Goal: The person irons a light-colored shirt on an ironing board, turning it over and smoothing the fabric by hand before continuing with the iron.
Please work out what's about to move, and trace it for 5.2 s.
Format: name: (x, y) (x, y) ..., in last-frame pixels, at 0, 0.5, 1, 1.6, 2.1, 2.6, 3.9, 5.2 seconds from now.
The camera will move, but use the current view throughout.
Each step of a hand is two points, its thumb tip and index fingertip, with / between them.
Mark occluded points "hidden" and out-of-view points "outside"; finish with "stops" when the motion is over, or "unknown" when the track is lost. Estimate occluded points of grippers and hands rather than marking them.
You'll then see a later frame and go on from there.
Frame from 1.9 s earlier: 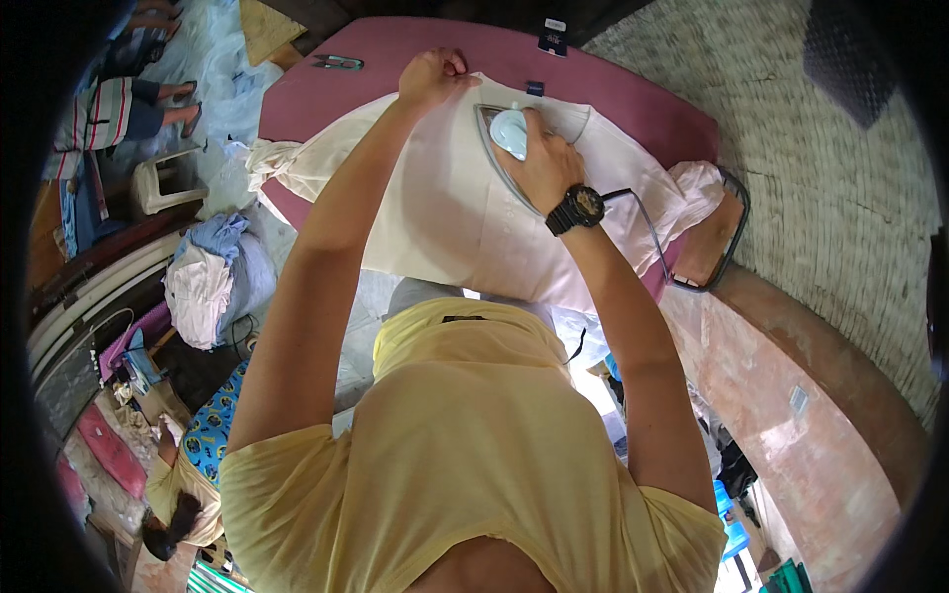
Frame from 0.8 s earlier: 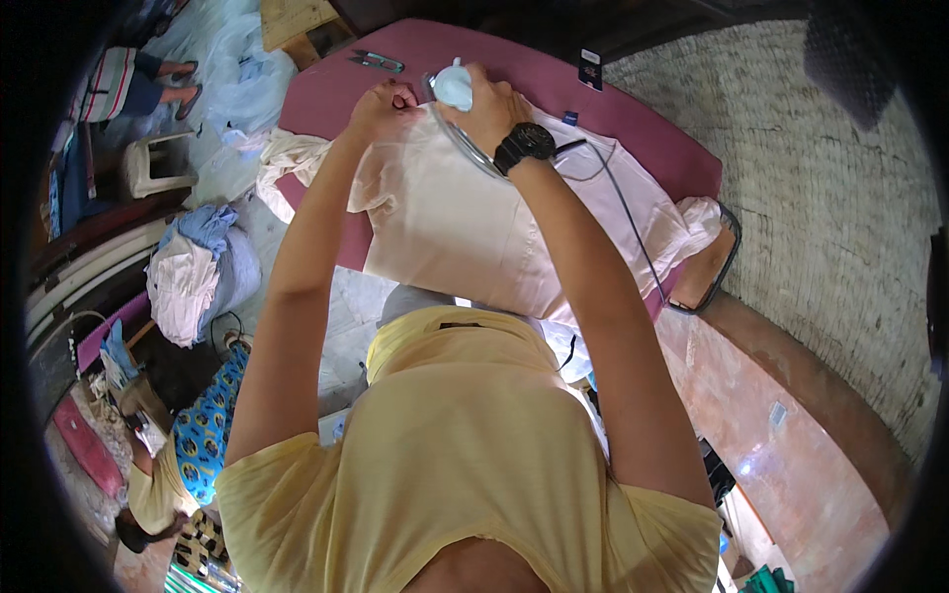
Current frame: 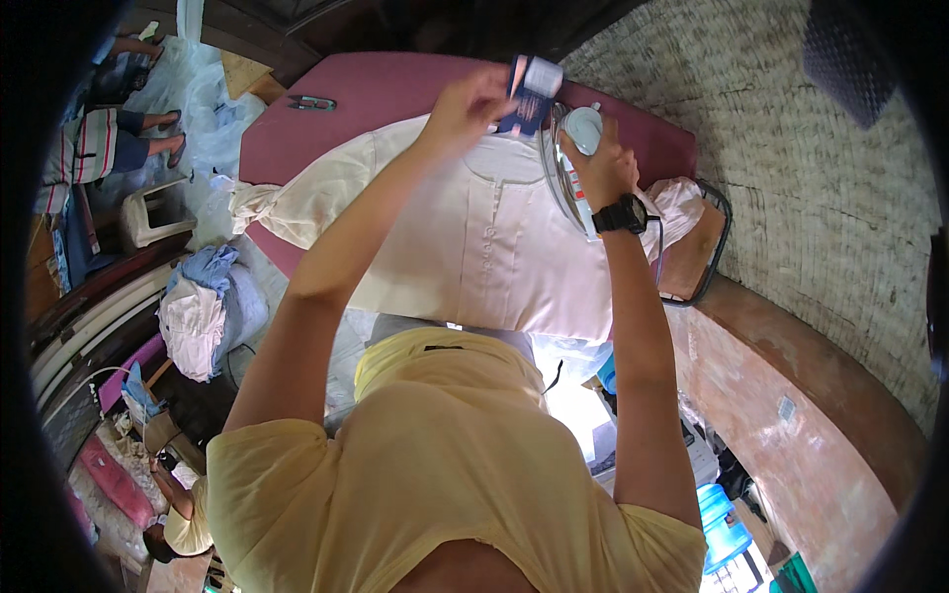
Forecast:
white and light blue clothes iron: (574, 160) (584, 138) (556, 128) (510, 111) (507, 106) (585, 154) (568, 140) (570, 163)
paper hang tags: (529, 95) (502, 194) (502, 194) (502, 194) (502, 194) (502, 194) (496, 206) (464, 130)
left hand: (514, 110)/(513, 76) (450, 112)/(446, 96) (450, 114)/(434, 106) (440, 112)/(443, 103) (436, 100)/(439, 94) (444, 106)/(439, 96) (512, 177)/(520, 148) (523, 179)/(524, 177)
right hand: (559, 136)/(600, 117) (570, 133)/(588, 88) (553, 134)/(545, 91) (509, 120)/(491, 80) (500, 112)/(487, 73) (567, 133)/(598, 109) (554, 117)/(593, 106) (564, 147)/(603, 135)

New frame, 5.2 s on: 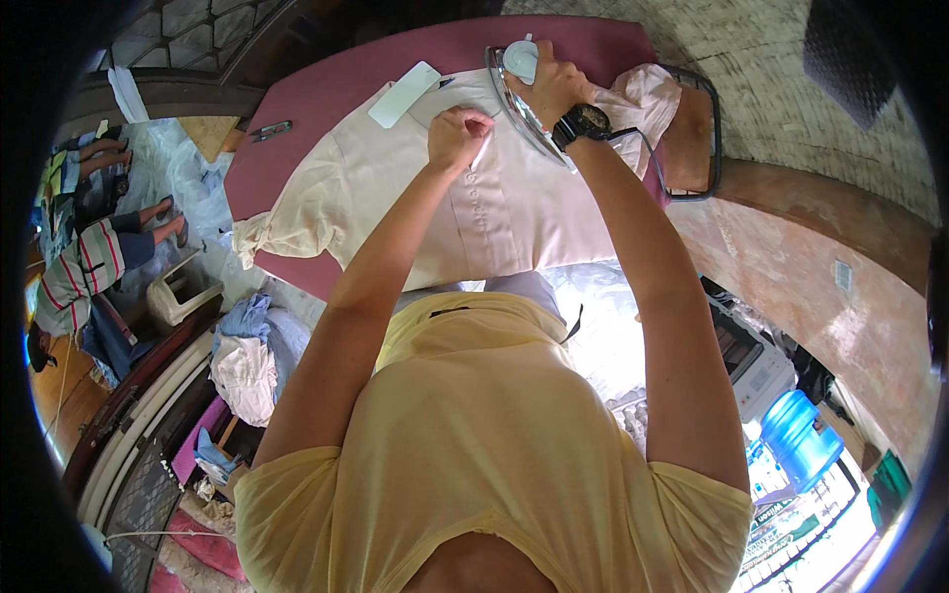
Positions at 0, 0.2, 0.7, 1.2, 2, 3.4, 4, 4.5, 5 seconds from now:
white and light blue clothes iron: (520, 89) (521, 93) (543, 128) (523, 124) (516, 114) (681, 151) (695, 156) stops
pale cream shirt: (474, 200) (474, 200) (473, 199) (473, 201) (474, 194) (495, 179) (463, 194) (390, 194) (390, 169)
left hand: (488, 124)/(489, 122) (486, 125)/(489, 124) (485, 124)/(488, 124) (486, 129)/(470, 123) (485, 130)/(464, 120) (471, 55)/(480, 38) (337, 150)/(327, 140) (183, 234)/(176, 232) (512, 247)/(530, 228)
right hand: (506, 76)/(541, 51) (505, 81)/(539, 58) (523, 111)/(553, 86) (506, 118)/(535, 92) (505, 110)/(533, 80) (699, 99)/(723, 90) (684, 104)/(691, 86) (681, 45)/(678, 31) (598, 58)/(628, 46)

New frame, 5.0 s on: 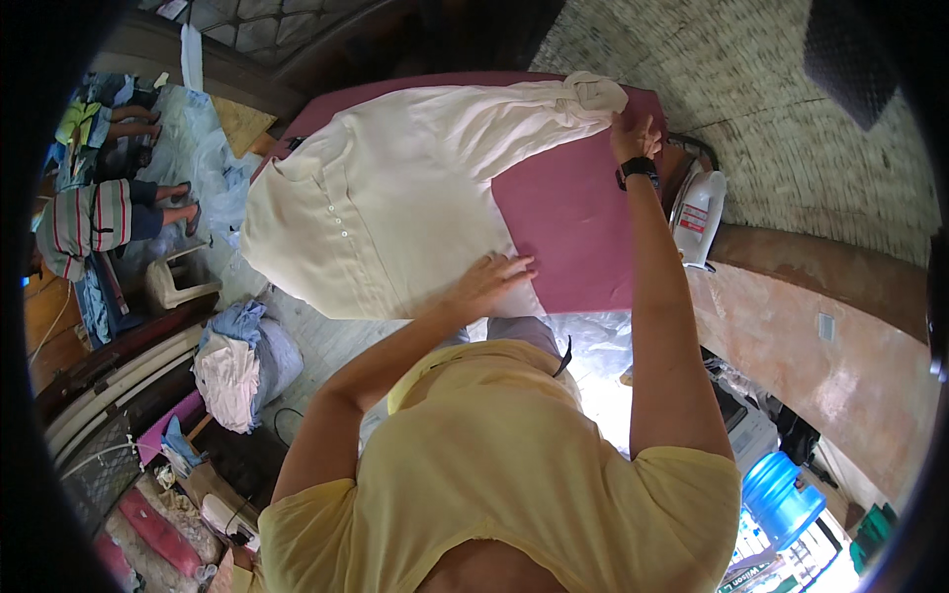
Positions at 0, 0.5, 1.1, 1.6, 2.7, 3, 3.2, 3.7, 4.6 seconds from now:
pale cream shirt: (408, 200) (411, 199) (435, 209) (429, 207) (411, 192) (416, 187) (411, 187) (420, 186) (408, 192)
left hand: (511, 289)/(530, 273) (503, 235)/(516, 220) (501, 102)/(489, 98) (445, 115)/(429, 112) (536, 144)/(544, 109) (548, 158)/(567, 135) (551, 153)/(571, 136) (557, 157)/(572, 134) (558, 163)/(577, 137)
right hand: (612, 120)/(641, 112) (635, 150)/(643, 135) (556, 120)/(564, 99) (514, 141)/(518, 109) (551, 159)/(562, 140) (613, 163)/(636, 151) (709, 199)/(737, 209) (566, 154)/(579, 160) (607, 160)/(625, 161)

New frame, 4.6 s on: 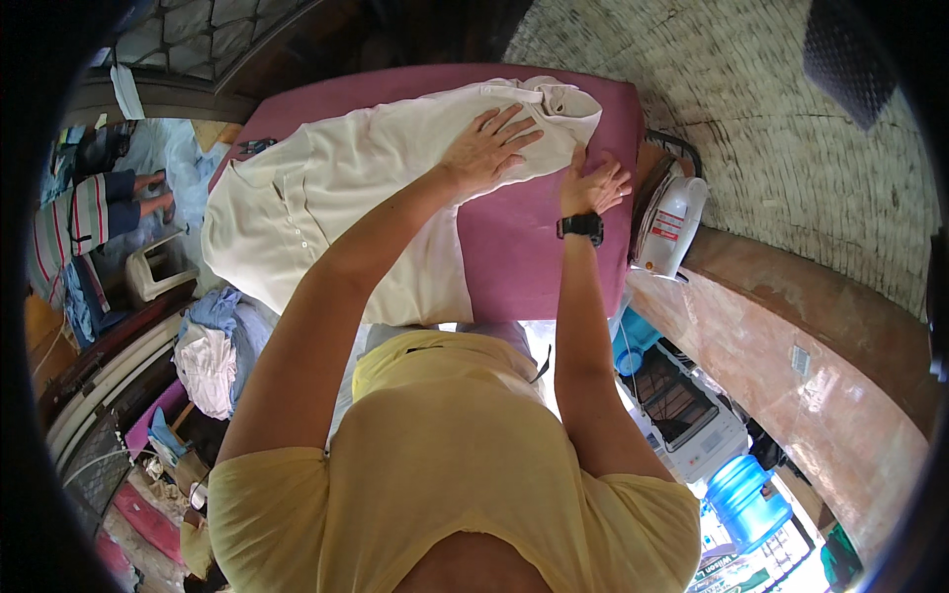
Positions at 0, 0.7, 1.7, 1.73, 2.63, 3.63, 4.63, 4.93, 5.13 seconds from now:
white and light blue clothes iron: (670, 222) (670, 215) (473, 137) (476, 127) (392, 123) (364, 130) (445, 189) (415, 176) (427, 179)
pale cream shirt: (363, 193) (362, 196) (379, 218) (377, 219) (370, 221) (368, 225) (351, 218) (377, 223) (375, 224)
left hand: (521, 161)/(542, 133) (527, 175)/(555, 155) (410, 116)/(394, 105) (407, 117)/(391, 106) (369, 121)/(353, 114) (341, 114)/(336, 106) (424, 223)/(418, 217) (368, 110)/(355, 102) (369, 106)/(360, 108)
right hand: (577, 157)/(596, 159) (681, 195)/(697, 215) (472, 127)/(514, 118) (467, 124)/(509, 115) (383, 117)/(429, 103) (354, 123)/(404, 109) (447, 200)/(478, 172) (418, 188)/(446, 161) (428, 190)/(457, 159)

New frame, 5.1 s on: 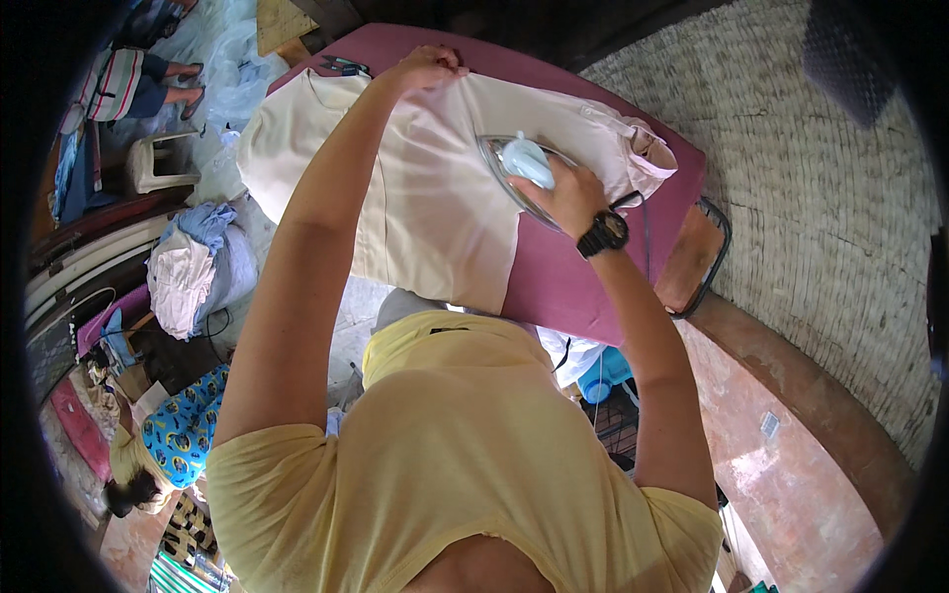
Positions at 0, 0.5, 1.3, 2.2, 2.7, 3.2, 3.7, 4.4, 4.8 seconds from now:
white and light blue clothes iron: (526, 170) (487, 117) (624, 191) (593, 142) (521, 81) (523, 143) (589, 166) (579, 189) (508, 110)
pale cream shirt: (427, 190) (423, 186) (441, 177) (440, 172) (428, 182) (422, 180) (437, 176) stops
left hand: (468, 75)/(455, 73) (461, 51)/(462, 62) (462, 84)/(449, 74) (464, 76)/(448, 72) (442, 74)/(458, 57) (467, 65)/(460, 65) (461, 41)/(454, 61) (466, 71)/(455, 66) (457, 40)/(449, 57)
right hand: (512, 179)/(543, 161) (476, 123)/(513, 118) (609, 169)/(632, 174) (556, 132)/(585, 135) (491, 73)/(530, 83) (511, 150)/(539, 139) (566, 166)/(594, 155) (553, 201)/(579, 183) (482, 113)/(509, 110)

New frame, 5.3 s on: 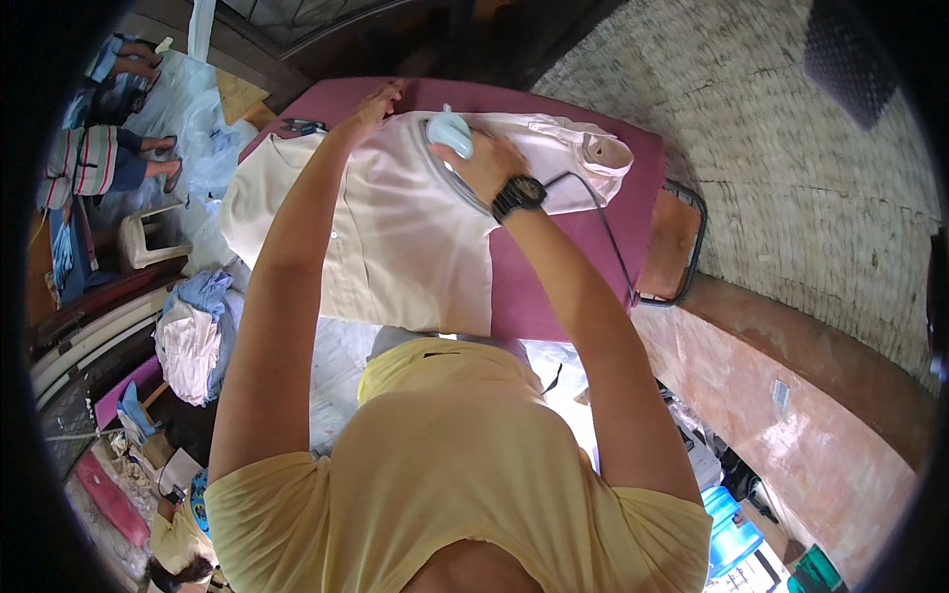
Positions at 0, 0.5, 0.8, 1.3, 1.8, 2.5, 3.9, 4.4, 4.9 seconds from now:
white and light blue clothes iron: (452, 148) (497, 126) (567, 188) (614, 271) (670, 252) (652, 300) stops
pale cream shirt: (400, 219) (417, 214) (417, 214) (414, 216) (416, 266) (265, 360) (94, 447) (336, 255) (364, 242)
left hand: (400, 82)/(399, 98) (396, 83)/(396, 98) (398, 86)/(397, 99) (410, 117)/(398, 115) (415, 199)/(405, 198) (321, 301)/(330, 282) unknown
right hand: (440, 149)/(467, 140) (484, 121)/(514, 127) (549, 174)/(573, 173) (627, 238)/(631, 248) (688, 222)/(694, 246) (455, 158)/(444, 126) unknown

